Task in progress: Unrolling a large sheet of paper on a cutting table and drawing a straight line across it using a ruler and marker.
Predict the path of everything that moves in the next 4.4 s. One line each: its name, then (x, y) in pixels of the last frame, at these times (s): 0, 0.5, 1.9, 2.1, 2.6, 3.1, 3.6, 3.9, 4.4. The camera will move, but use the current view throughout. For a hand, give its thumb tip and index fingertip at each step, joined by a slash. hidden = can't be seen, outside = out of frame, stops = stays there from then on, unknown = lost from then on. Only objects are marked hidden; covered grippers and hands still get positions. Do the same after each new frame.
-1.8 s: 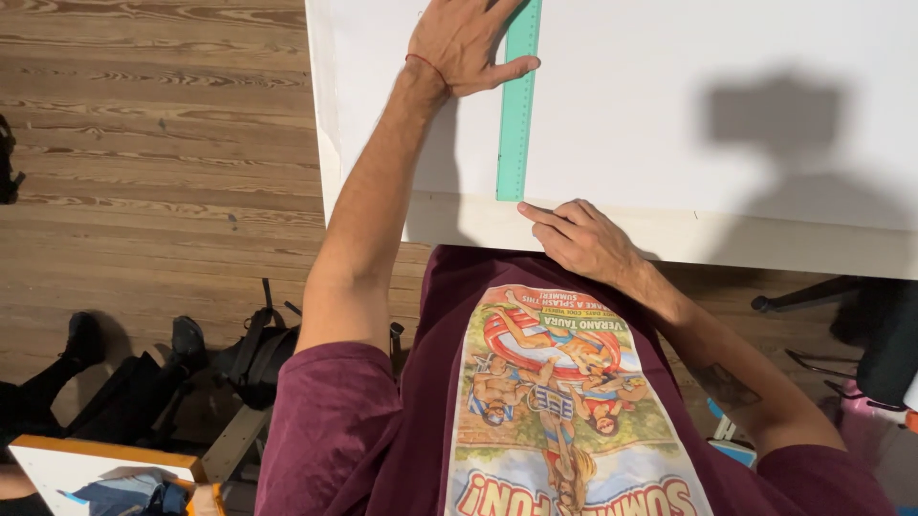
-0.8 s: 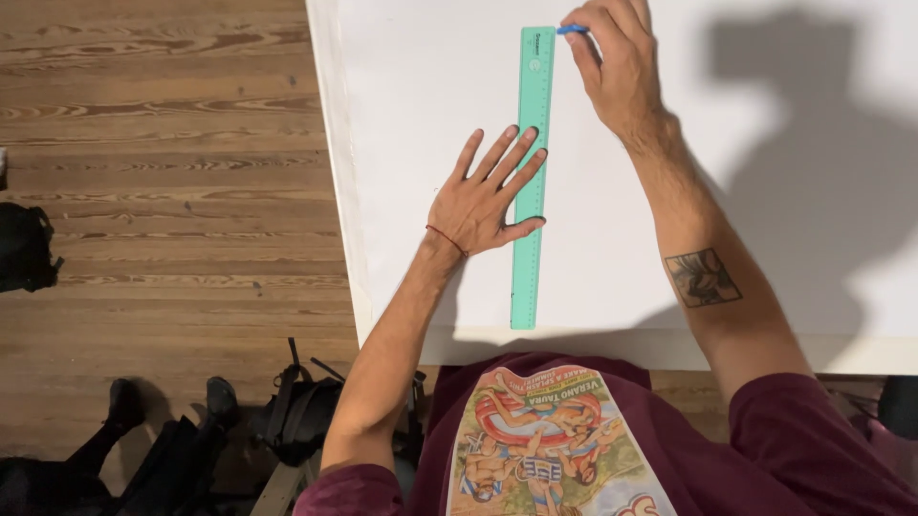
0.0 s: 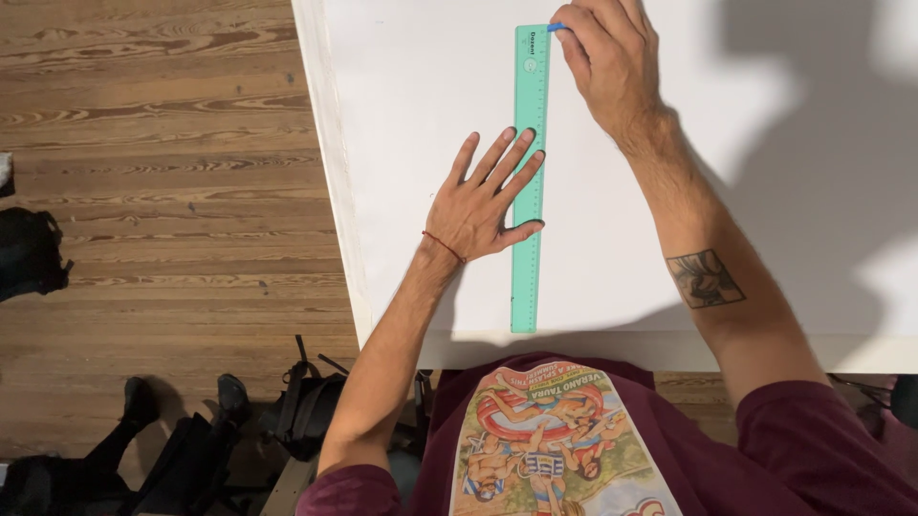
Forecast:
green plastic ruler: (528, 179) (530, 168) (529, 165) (529, 165) (528, 162) (527, 159) (525, 158) (527, 166) (575, 222)
blue marking chalk: (559, 27) (560, 28) (560, 30) (566, 26) (563, 4) (557, 2) (557, 3) outside (709, 259)
left hand: (548, 224)/(542, 152) (550, 212)/(545, 140) (547, 206)/(544, 136) (547, 206)/(543, 136) (548, 206)/(541, 134) (549, 202)/(537, 131) (547, 204)/(537, 132) (550, 207)/(539, 137) (597, 248)/(594, 182)
right hand: (567, 20)/(561, 27) (570, 20)/(562, 24) (570, 25)/(560, 26) (566, 24)/(561, 21) (576, 2)/(568, 8) outside/(565, 4) outside/(565, 2) outside (701, 258)/(702, 249)

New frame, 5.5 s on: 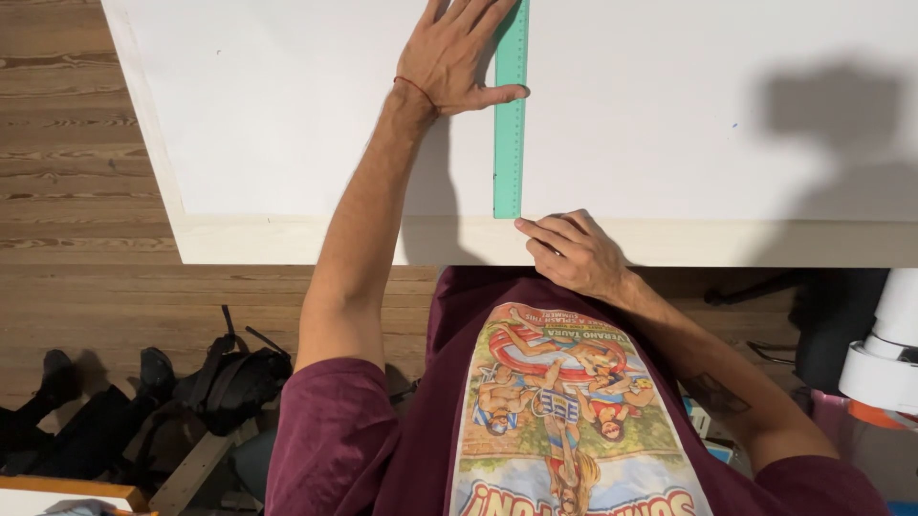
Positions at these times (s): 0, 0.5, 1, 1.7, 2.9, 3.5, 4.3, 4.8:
green plastic ruler: (511, 66) (506, 38) (497, 13) (493, 1) outside outside outside outside
left hand: (532, 96)/outside (526, 92)/outside (520, 79)/outside (517, 75)/outside (523, 58)/outside (525, 60)/outside (520, 57)/outside (515, 63)/outside
right hand: (530, 245)/(534, 242) outside outside outside outside outside outside outside

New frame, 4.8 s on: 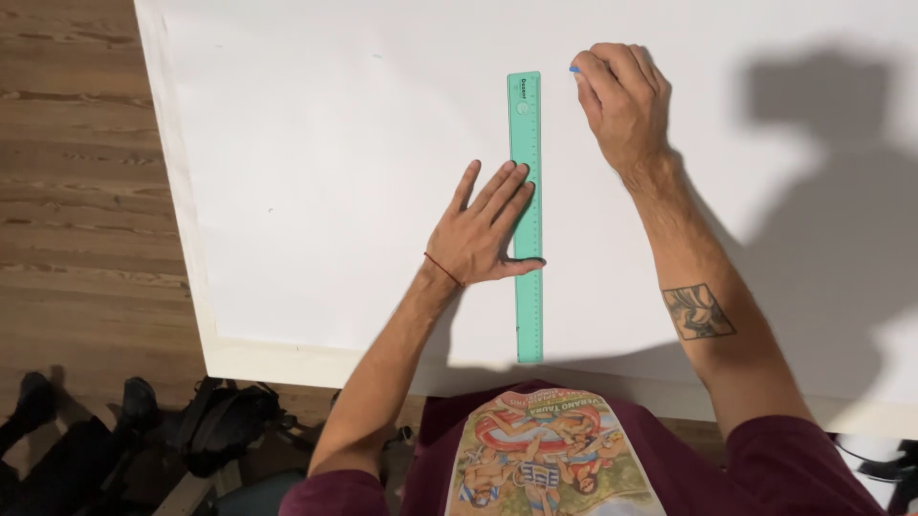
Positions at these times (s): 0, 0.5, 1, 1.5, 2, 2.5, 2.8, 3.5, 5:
green plastic ruler: (528, 216) (524, 217) (522, 235) (636, 302) (726, 296) (623, 267) (618, 254) (742, 285) (743, 279)
blue marking chalk: (574, 69) (575, 67) (712, 168) (721, 376) (779, 340) (848, 298) (698, 414) (699, 428) (774, 373)
left hand: (547, 266)/(529, 183) (545, 267)/(527, 184) (547, 273)/(527, 195) (647, 328)/(641, 255) (722, 320)/(736, 224) (604, 275)/(614, 227) (571, 304)/(574, 272) (736, 346)/(716, 295) (738, 329)/(741, 226)
right hand: (591, 64)/(581, 70) (591, 65)/(580, 69) (706, 172)/(708, 168) (718, 378)/(712, 368) (690, 420)/(687, 420) (845, 305)/(826, 287) (703, 412)/(675, 402) (698, 426)/(696, 421) (774, 379)/(775, 370)

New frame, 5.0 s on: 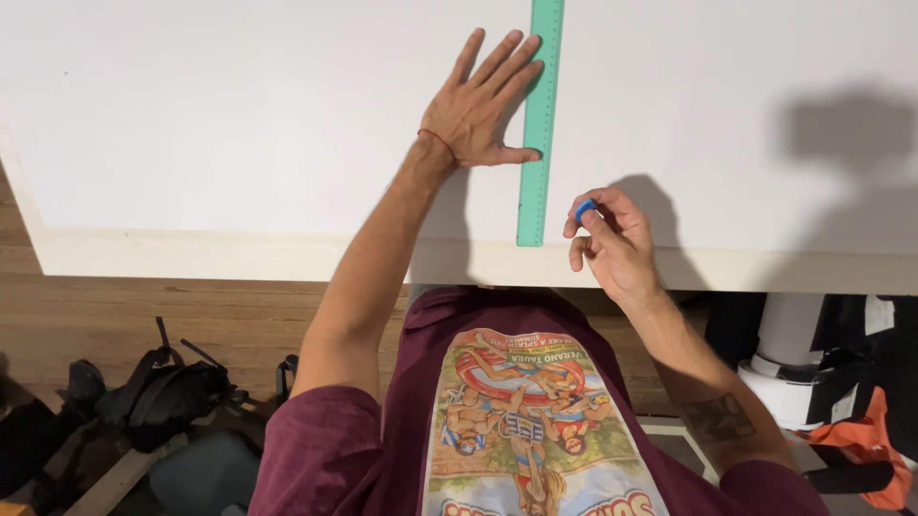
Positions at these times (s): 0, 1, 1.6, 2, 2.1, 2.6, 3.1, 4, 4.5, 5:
green plastic ruler: (539, 107) (541, 89) (539, 87) (539, 87) (540, 87) (539, 84) (538, 85) (538, 92) (539, 85) (541, 80)
blue marking chalk: (584, 209) (590, 107) (596, 95) (596, 85) (602, 80) (622, 10) outside outside outside outside
left hand: (543, 165)/(541, 58) (547, 169)/(545, 73) (544, 170)/(543, 74) (546, 171)/(544, 73) (546, 171)/(544, 73) (541, 168)/(538, 74) (538, 168)/(535, 73) (538, 173)/(535, 80) (539, 165)/(535, 74) (541, 157)/(538, 67)
right hand: (584, 215)/(585, 205) (594, 115)/(592, 98) (605, 97)/(596, 84) (601, 92)/(607, 60) (601, 87)/(614, 53) (621, 23)/(621, 1) outside outside outside outside

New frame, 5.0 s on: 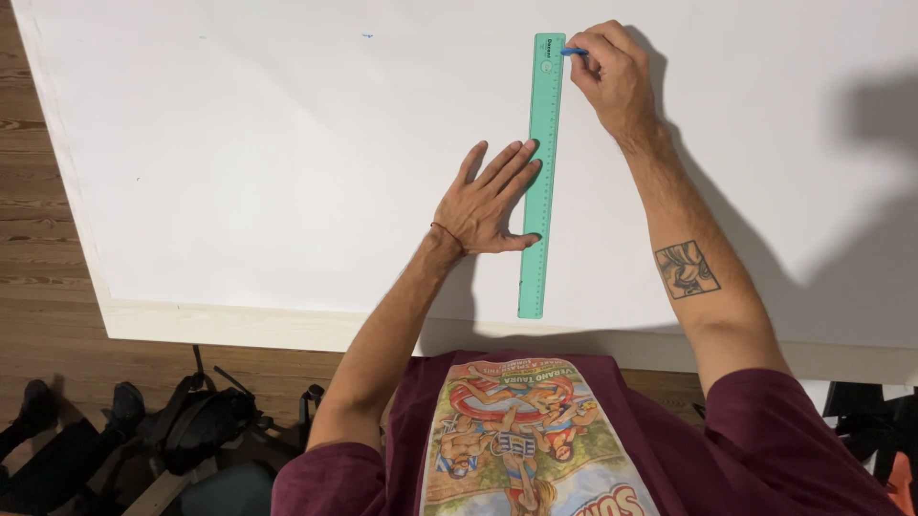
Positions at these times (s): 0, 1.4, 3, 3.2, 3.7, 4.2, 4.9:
green plastic ruler: (541, 176) (536, 177) (476, 209) (473, 197) (473, 197) (528, 289) (473, 174)
blue marking chalk: (575, 52) (565, 38) (691, 240) (688, 250) (681, 270) (673, 292) (523, 320)
left hand: (542, 240)/(539, 159) (542, 245)/(534, 162) (463, 181)/(450, 122) (454, 196)/(451, 151) (457, 223)/(458, 184) (528, 326)/(522, 251) (480, 231)/(466, 149)
right hand: (581, 54)/(567, 48) (585, 36)/(570, 35) (679, 245)/(693, 239) unknown

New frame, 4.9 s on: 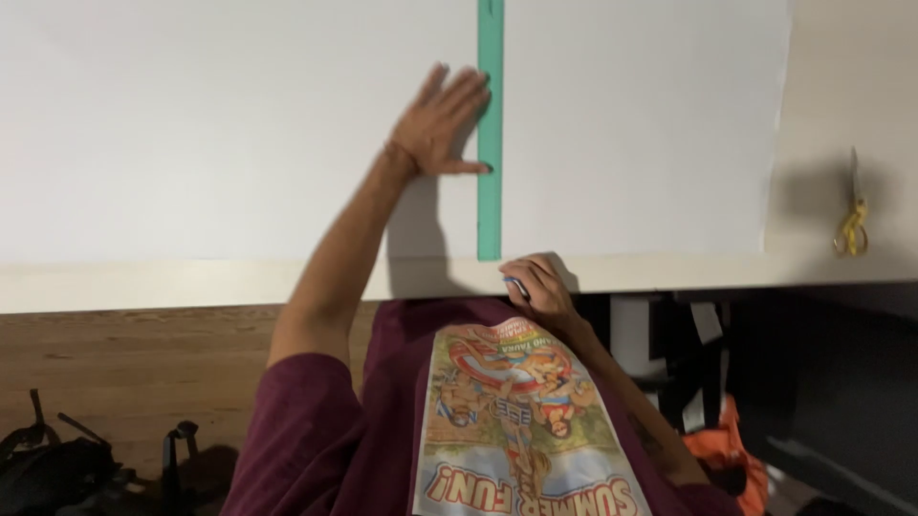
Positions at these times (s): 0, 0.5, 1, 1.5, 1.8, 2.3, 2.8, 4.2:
green plastic ruler: (491, 125) (497, 129) (511, 155) (519, 157) (515, 161) (515, 159) (516, 159) (520, 153)
blue marking chalk: (516, 285) (509, 276) (582, 205) (567, 57) (549, 41) (546, 45) stops
left hand: (488, 181)/(490, 97) (496, 162)/(497, 75) (511, 186)/(515, 105) (515, 207)/(524, 125) (515, 210)/(521, 127) (514, 212)/(520, 127) (517, 207)/(521, 127) (520, 199)/(523, 120)
right hand: (507, 290)/(503, 278) (510, 272)/(510, 272) (578, 207)/(577, 205) (564, 59)/(559, 56) (545, 36)/(543, 43) (549, 42)/(549, 44) (551, 45)/(544, 33) (551, 47)/(549, 47)

